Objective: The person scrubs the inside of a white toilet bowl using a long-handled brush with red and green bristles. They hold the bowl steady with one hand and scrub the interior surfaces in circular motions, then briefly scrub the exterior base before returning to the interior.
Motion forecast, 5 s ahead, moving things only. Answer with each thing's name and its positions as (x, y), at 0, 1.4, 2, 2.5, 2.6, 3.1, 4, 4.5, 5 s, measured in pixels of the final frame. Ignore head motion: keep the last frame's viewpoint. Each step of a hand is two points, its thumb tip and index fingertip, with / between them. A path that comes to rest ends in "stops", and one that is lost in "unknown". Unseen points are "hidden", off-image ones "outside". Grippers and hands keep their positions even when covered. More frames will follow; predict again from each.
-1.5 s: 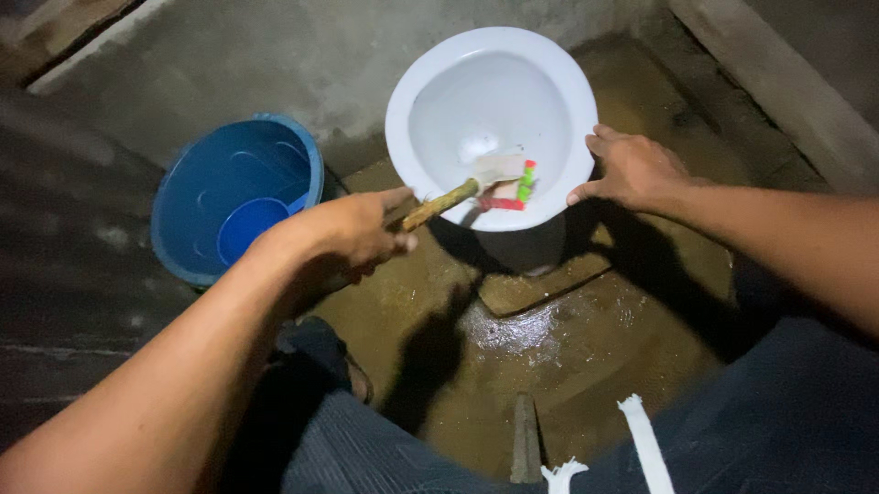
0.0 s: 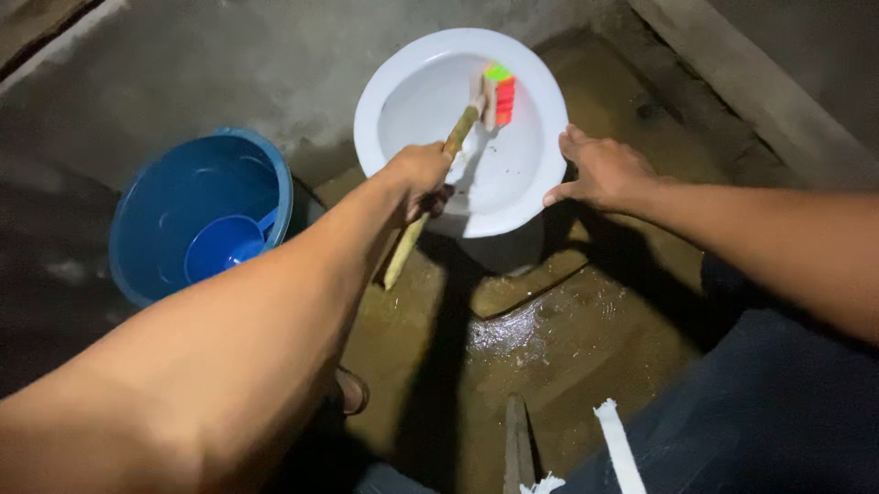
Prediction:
long wooden-handled brush with red and green bristles: (455, 141) (467, 177) (453, 218) (466, 183) (451, 207) (465, 148) (470, 175) (465, 184) (456, 219)
left hand: (449, 162)/(456, 159) (447, 205)/(452, 183) (430, 259)/(433, 221) (454, 218)/(456, 191) (437, 254)/(446, 215) (464, 197)/(467, 167) (457, 214)/(455, 186) (452, 213)/(455, 186) (434, 263)/(437, 228)
right hand: (550, 203)/(563, 134) (547, 204)/(571, 136) (547, 202)/(564, 153) (553, 218)/(542, 176) (555, 218)/(542, 171) (549, 221)/(541, 167) (541, 210)/(553, 148) (541, 212)/(553, 153) (542, 212)/(557, 155)

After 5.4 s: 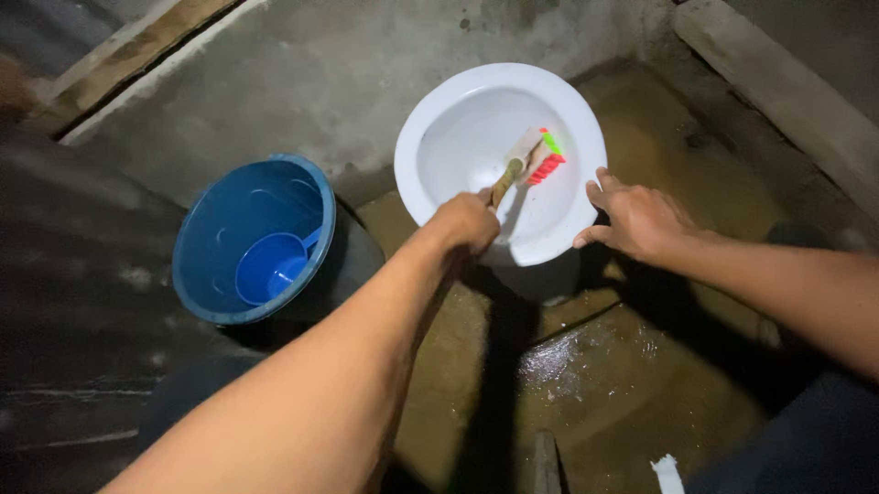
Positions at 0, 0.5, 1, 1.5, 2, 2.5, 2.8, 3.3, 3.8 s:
long wooden-handled brush with red and green bristles: (500, 188) (504, 230) (502, 238) (505, 188) (510, 230) (504, 219) (507, 212) (502, 218) (497, 172)
left hand: (492, 216)/(495, 199) (489, 255)/(492, 231) (490, 262)/(488, 240) (502, 211)/(505, 194) (498, 256)/(492, 229) (494, 239)/(491, 218) (497, 236)/(495, 217) (496, 249)/(495, 229) (496, 190)/(499, 204)

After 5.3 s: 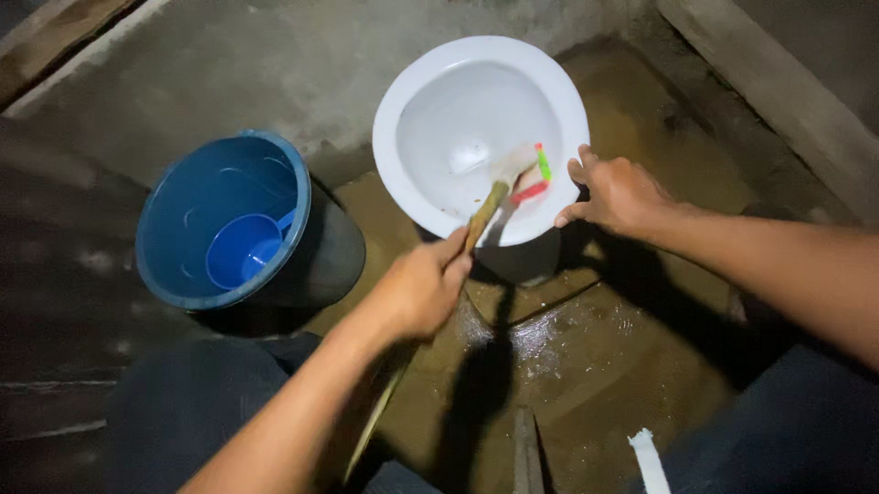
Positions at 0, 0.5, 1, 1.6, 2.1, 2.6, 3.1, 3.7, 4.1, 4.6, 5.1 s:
long wooden-handled brush with red and green bristles: (479, 222) (483, 173) (485, 194) (479, 225) (475, 157) (474, 237) (482, 144) (452, 194) (474, 180) (497, 154) (466, 235)
left hand: (469, 255)/(468, 218) (478, 188)/(484, 183) (477, 210)/(477, 198) (466, 258)/(470, 226) (469, 197)/(465, 201) (466, 254)/(469, 225) (479, 153)/(494, 155) (438, 233)/(449, 193) (462, 231)/(461, 215) (495, 168)/(502, 164) (450, 273)/(455, 237)

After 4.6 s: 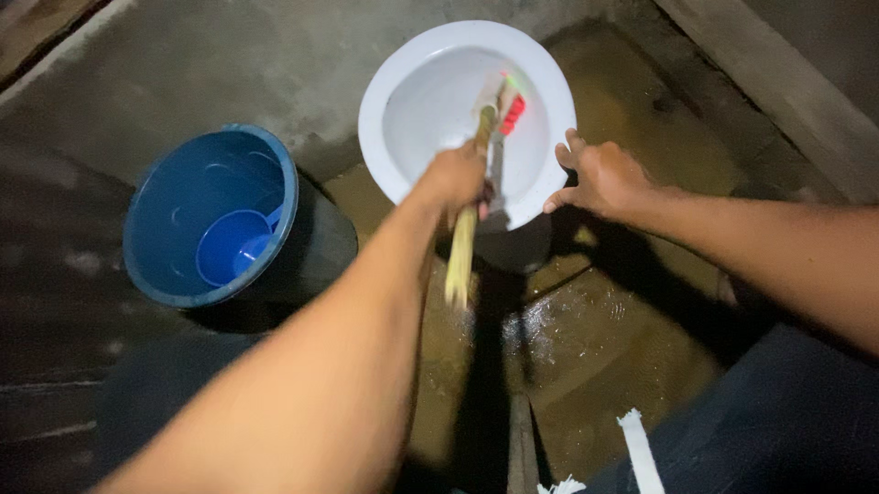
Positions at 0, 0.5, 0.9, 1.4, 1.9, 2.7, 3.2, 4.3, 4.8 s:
long wooden-handled brush with red and green bristles: (482, 139) (452, 220) (449, 158) (482, 210) (479, 171) (488, 159) (559, 207) (584, 195) (537, 202)
left hand: (480, 153)/(488, 149) (437, 259)/(441, 223) (449, 199)/(444, 192) (476, 237)/(473, 210) (476, 188)/(482, 168) (504, 187)/(505, 188) (447, 222)/(429, 212) (446, 252)/(437, 220) (456, 251)/(437, 225)
right hand: (549, 213)/(562, 143) (551, 212)/(563, 144) (550, 216)/(560, 150) (550, 212)/(562, 144) (553, 212)/(565, 145) (522, 174)/(550, 155) (538, 181)/(531, 194) (561, 176)/(541, 179) (546, 218)/(528, 181)

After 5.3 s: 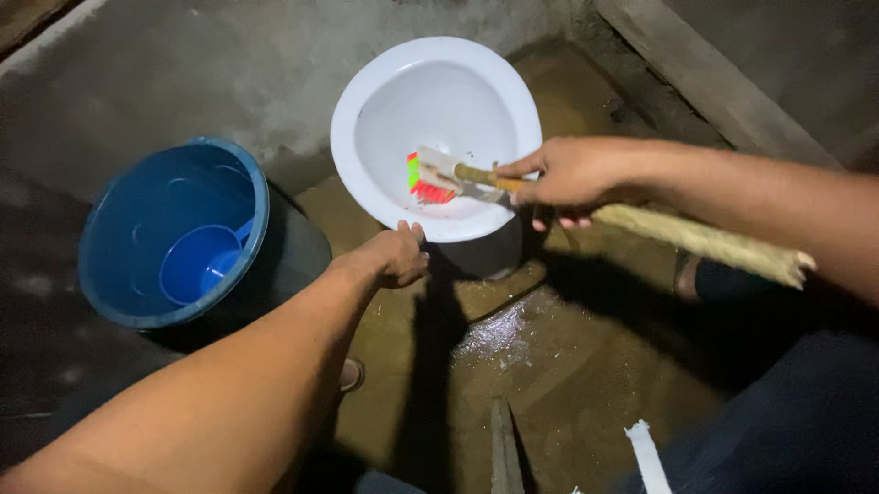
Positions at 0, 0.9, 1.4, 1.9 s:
long wooden-handled brush with red and green bristles: (516, 185) (501, 177) (480, 191) (482, 164)
right hand: (519, 202)/(501, 178) (512, 191)/(492, 164) (491, 206)/(468, 177) (514, 173)/(492, 154)

